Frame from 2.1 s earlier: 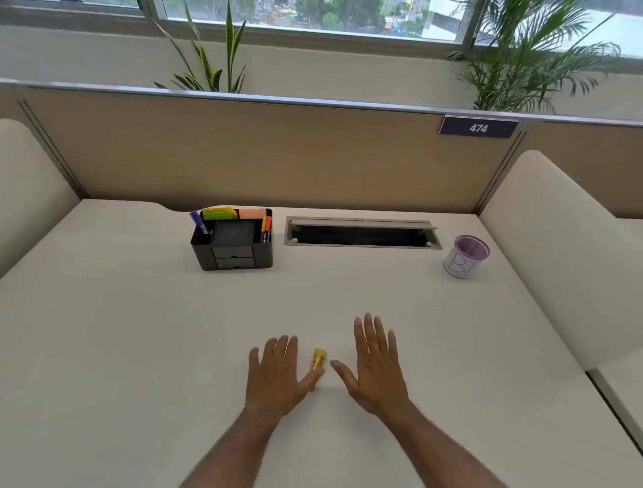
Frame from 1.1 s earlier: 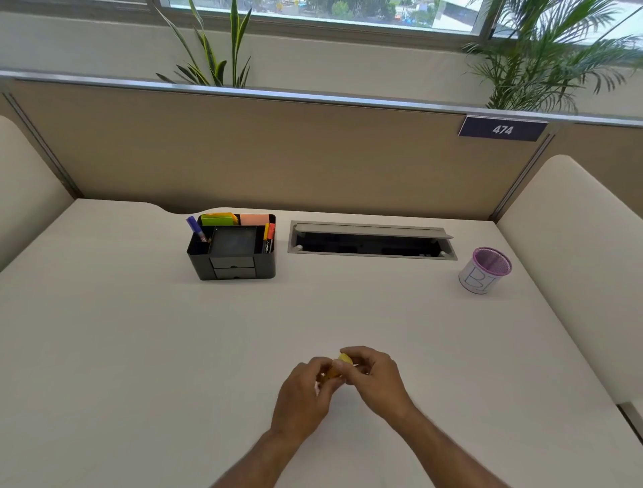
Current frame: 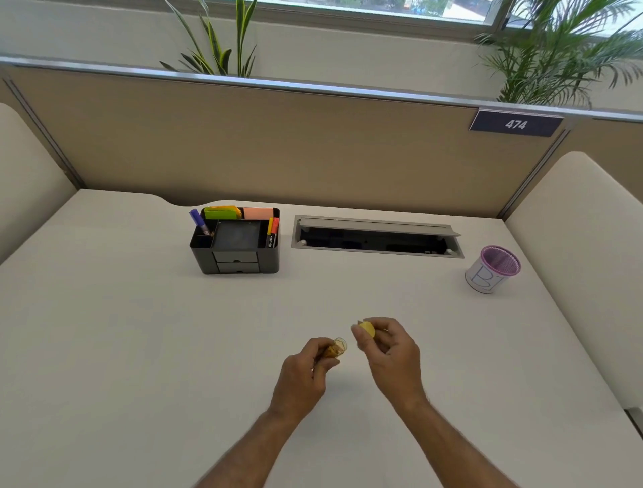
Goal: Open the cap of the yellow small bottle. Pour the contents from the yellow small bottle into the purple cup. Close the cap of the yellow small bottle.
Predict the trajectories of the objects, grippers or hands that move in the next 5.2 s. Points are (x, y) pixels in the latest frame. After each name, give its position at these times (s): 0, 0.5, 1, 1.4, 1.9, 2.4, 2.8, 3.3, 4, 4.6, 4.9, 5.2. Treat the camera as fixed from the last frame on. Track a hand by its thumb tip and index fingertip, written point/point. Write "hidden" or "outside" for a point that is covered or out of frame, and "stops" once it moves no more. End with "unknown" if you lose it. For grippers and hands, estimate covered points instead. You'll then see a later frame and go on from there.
small clear yellow bottle: (335, 349) (320, 345) (328, 347) (359, 332) (460, 282) (516, 256) (512, 256) (507, 254) (502, 245) (392, 287) (334, 317) (311, 344)
yellow bottle cap: (367, 329) (348, 373) (341, 379) stops
left hand: (329, 358)/(332, 344) (325, 356)/(319, 342) (335, 357)/(327, 344) (369, 342)/(364, 324) (424, 319)/(405, 290) (430, 331)/(410, 288) (430, 331)/(409, 289) (429, 331)/(409, 289) (433, 318)/(406, 282) (399, 293)/(395, 283) (347, 324)/(345, 316) (325, 354)/(322, 346)
right hand: (354, 331)/(363, 326) (328, 382)/(346, 369) (323, 390)/(341, 368) (356, 348)/(359, 329) (453, 292)/(464, 282) (514, 260)/(527, 252) (509, 254)/(530, 239) (509, 250)/(522, 242) (503, 242)/(511, 241) (399, 286)/(382, 296) (340, 367)/(349, 350) (334, 388)/(341, 364)

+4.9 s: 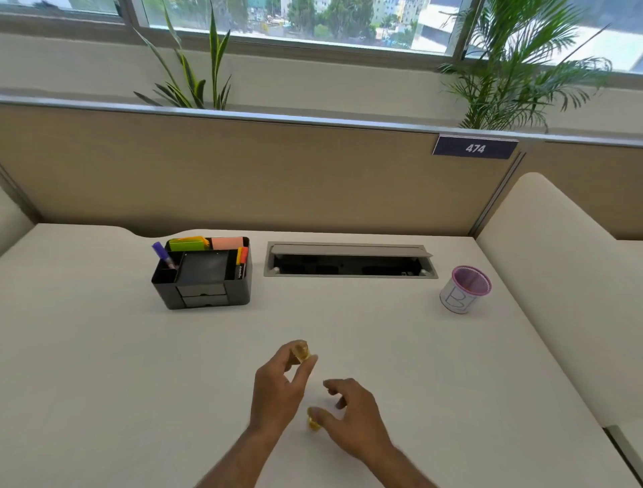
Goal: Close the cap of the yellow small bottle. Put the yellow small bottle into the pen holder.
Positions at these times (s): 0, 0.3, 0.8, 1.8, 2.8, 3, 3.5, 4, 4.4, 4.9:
small clear yellow bottle: (300, 353) (278, 384) (285, 392) (297, 401) (296, 399) (292, 397) (275, 356) (188, 276) (165, 265) (162, 269)
yellow bottle cap: (313, 423) (315, 420) (324, 379) (310, 389) (314, 383) (311, 381) (287, 345) (196, 265) (169, 257) (161, 264)
left hand: (315, 360)/(312, 351) (294, 394)/(289, 385) (300, 402)/(296, 389) (313, 402)/(307, 384) (320, 401)/(312, 383) (315, 398)/(308, 379) (274, 386)/(257, 364) (211, 356)/(191, 333) stops
right hand: (309, 407)/(320, 386) (305, 430)/(314, 401) (316, 389)/(320, 363) (311, 393)/(298, 379) (308, 388)/(313, 378) (303, 389)/(310, 376) (275, 349)/(277, 327) (191, 273)/(192, 254) (165, 262)/(168, 246) (156, 273)/(159, 258)

